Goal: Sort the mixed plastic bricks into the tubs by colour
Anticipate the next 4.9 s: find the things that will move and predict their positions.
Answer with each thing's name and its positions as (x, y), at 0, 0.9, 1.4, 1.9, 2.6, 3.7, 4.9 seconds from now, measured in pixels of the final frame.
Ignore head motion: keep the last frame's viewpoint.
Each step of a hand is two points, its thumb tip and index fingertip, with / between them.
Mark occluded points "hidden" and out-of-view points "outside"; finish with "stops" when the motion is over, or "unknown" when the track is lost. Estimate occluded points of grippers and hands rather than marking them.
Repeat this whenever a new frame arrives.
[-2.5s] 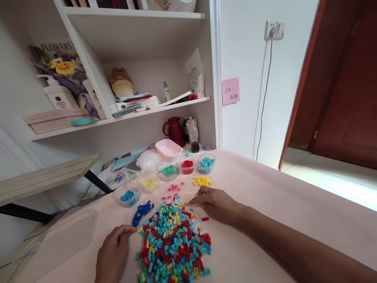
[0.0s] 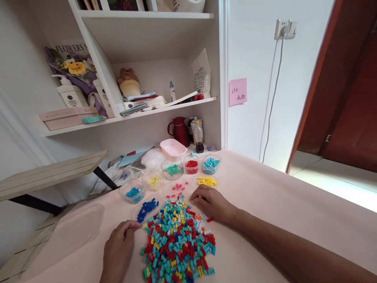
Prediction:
light blue brick: (189, 206) (196, 202) (196, 203) hidden hidden hidden hidden
light blue brick: hidden hidden hidden hidden (179, 197) (194, 196) (197, 204)
right hand: (196, 199)/(191, 203) (200, 203)/(191, 201) (202, 205)/(195, 207) (209, 159)/(204, 158) (192, 203)/(181, 196) (199, 195)/(190, 195) (202, 205)/(196, 206)

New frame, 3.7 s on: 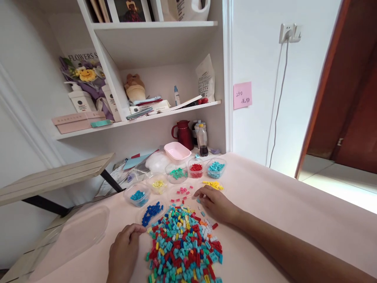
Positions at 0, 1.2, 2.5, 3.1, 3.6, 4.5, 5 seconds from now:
light blue brick: (199, 200) (202, 209) (205, 207) hidden hidden hidden hidden
right hand: (204, 199)/(195, 199) (207, 210)/(201, 211) (210, 208)/(206, 208) (231, 161)/(228, 160) (227, 164)/(222, 162) (206, 218)/(199, 214) (205, 213)/(200, 213)

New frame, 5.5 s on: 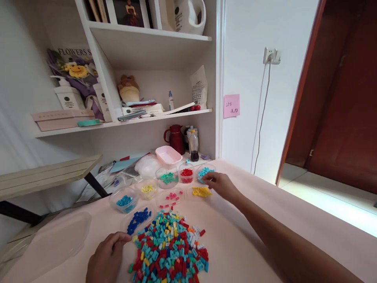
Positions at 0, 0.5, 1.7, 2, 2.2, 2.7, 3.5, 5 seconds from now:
long red brick: (202, 233) (202, 233) (200, 228) (199, 228) (199, 225) (203, 221) (199, 219) hidden
right hand: (206, 181)/(203, 181) (212, 173)/(208, 175) (202, 228)/(197, 223) (202, 237)/(197, 226) (203, 232)/(198, 226) (205, 230)/(203, 222) (205, 222)/(203, 223) (192, 164)/(188, 161)

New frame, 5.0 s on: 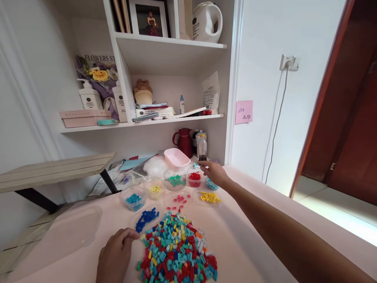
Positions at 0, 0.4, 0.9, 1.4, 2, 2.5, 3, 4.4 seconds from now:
red brick: hidden hidden (194, 225) (200, 216) (200, 219) (204, 221) hidden hidden
right hand: (203, 168)/(198, 165) (203, 208)/(199, 212) (206, 225)/(193, 228) (209, 217)/(201, 217) (208, 223)/(197, 218) (209, 226)/(204, 223) (206, 205)/(205, 206) (218, 252)/(209, 261)

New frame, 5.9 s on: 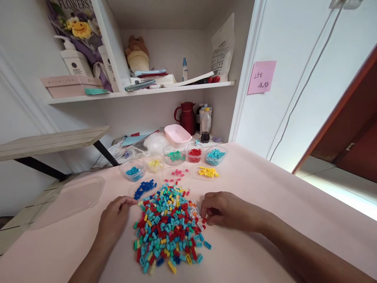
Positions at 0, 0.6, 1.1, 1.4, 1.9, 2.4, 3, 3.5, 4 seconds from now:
red brick: (204, 221) (206, 214) (203, 206) hidden hidden hidden hidden hidden hidden
small red brick: hidden hidden hidden hidden hidden hidden (187, 192) (190, 195) (198, 196)
right hand: (214, 223)/(206, 223) (214, 214)/(209, 217) (209, 206)/(207, 207) (201, 158)/(199, 160) (197, 170)/(196, 175) (201, 195)/(193, 188) (201, 198)/(185, 190) (204, 195)/(192, 189) (205, 196)/(194, 191)

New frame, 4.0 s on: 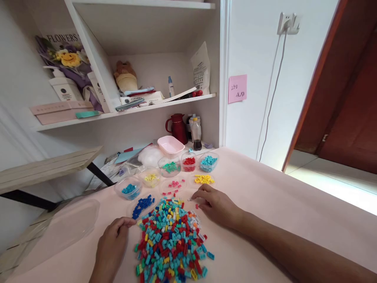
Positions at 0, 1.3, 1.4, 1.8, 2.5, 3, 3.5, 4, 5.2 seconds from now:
right hand: (203, 205)/(192, 201) (199, 200)/(193, 199) (198, 200)/(191, 196) (195, 201)/(186, 200) (180, 197)/(174, 196) (185, 197)/(178, 198) (174, 196)/(164, 196) (171, 201)/(165, 200) (202, 206)/(192, 204)

